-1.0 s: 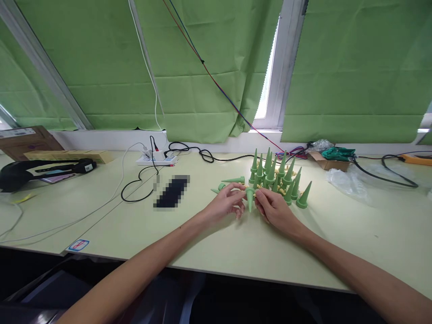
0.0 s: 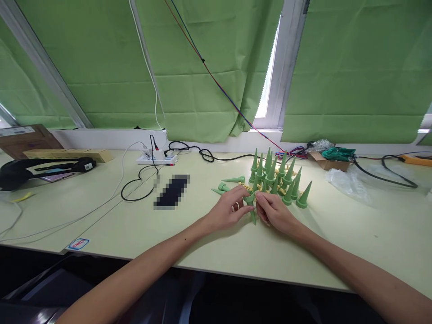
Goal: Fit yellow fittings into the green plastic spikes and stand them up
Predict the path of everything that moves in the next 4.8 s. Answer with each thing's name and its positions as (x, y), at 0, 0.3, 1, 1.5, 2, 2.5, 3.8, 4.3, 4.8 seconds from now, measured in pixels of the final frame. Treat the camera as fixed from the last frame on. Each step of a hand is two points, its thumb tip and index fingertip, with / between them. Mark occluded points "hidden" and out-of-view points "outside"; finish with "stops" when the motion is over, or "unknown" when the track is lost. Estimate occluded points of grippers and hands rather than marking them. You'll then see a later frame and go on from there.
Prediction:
green plastic spike: (251, 205) (249, 199) (250, 197) (247, 197) (250, 197) (248, 200) (243, 202) stops
yellow valve fitting: hidden (254, 200) (253, 199) (253, 198) (252, 198) (252, 197) (250, 207) (248, 210) (247, 210)
left hand: (254, 206)/(249, 206) (251, 205)/(253, 203) (243, 182)/(243, 198) (250, 195)/(246, 204) (251, 203)/(248, 203) (251, 206)/(253, 206) (249, 193)/(248, 207) stops
right hand: (255, 193)/(263, 214) (255, 192)/(263, 215) (256, 190)/(261, 208) (254, 194)/(261, 209) (254, 192)/(262, 213) (254, 192)/(262, 213) (248, 209)/(249, 214) stops

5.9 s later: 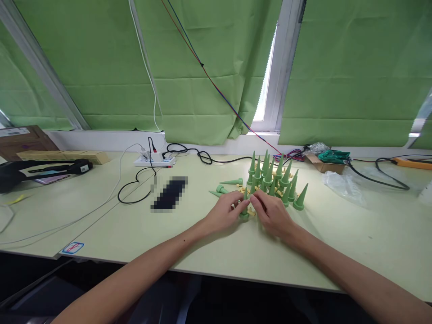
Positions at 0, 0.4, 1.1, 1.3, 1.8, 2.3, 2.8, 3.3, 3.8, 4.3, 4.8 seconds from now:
small yellow fitting: hidden hidden hidden hidden hidden hidden (237, 169) (248, 199) (249, 202) (253, 197) (253, 194)
left hand: (249, 200)/(242, 212) (250, 204)/(242, 211) (233, 186)/(238, 188) (234, 186)/(239, 188) (236, 189)/(242, 190) (240, 191)/(242, 191) (237, 169)/(237, 171) (241, 201)/(249, 199) (245, 203)/(252, 200) (248, 205)/(245, 188) (252, 213)/(246, 212)
right hand: (252, 199)/(256, 209) (254, 195)/(254, 202) (246, 210)/(250, 214) (246, 211)/(250, 215) (247, 210)/(250, 215) (247, 210)/(252, 216) (246, 210)/(249, 215) (249, 202)/(248, 207) (251, 205)/(246, 209) (253, 197)/(254, 205) (255, 195)/(253, 200)

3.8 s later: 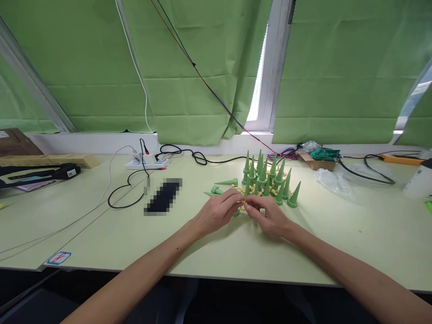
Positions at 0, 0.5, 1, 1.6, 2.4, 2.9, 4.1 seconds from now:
green plastic spike: (236, 212) (236, 212) (237, 205) (229, 199) stops
yellow valve fitting: (243, 210) (243, 210) (243, 210) (240, 195) stops
small yellow fitting: (244, 202) (247, 197) (248, 194) stops
left hand: (240, 204)/(247, 200) (242, 206)/(239, 188) (247, 213)/(242, 212) (238, 198)/(240, 196) stops
right hand: (246, 205)/(241, 210) (248, 198)/(249, 205) (249, 195)/(248, 200) (252, 193)/(249, 194) stops

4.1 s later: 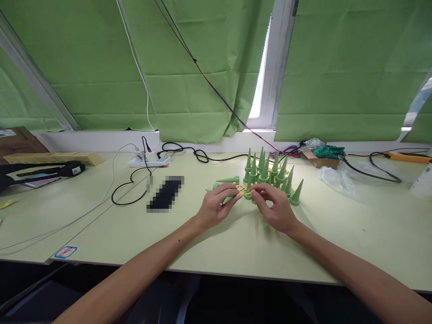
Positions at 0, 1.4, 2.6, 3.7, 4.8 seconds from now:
green plastic spike: (229, 199) (233, 200) (238, 206) stops
yellow valve fitting: (241, 193) (243, 195) (246, 200) stops
small yellow fitting: (250, 190) (246, 195) hidden hidden (245, 198)
left hand: (239, 198)/(242, 197) (239, 201)/(244, 196) (239, 205)/(248, 203) stops
right hand: (254, 193)/(250, 193) (247, 196)/(246, 196) (247, 192)/(254, 207) stops

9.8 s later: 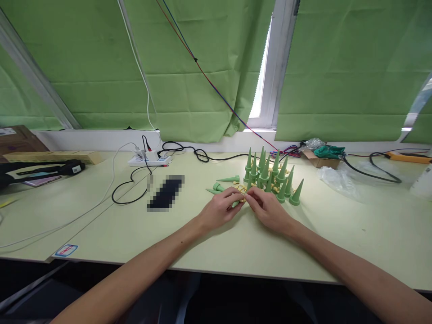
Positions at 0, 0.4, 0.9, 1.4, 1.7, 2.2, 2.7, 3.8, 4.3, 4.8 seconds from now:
right hand: (247, 196)/(248, 203) (248, 197)/(251, 206) (247, 195)/(256, 208) (247, 197)/(248, 203) (248, 197)/(252, 206) (248, 197)/(254, 206) (248, 198)/(250, 205) (248, 198)/(254, 208) stops

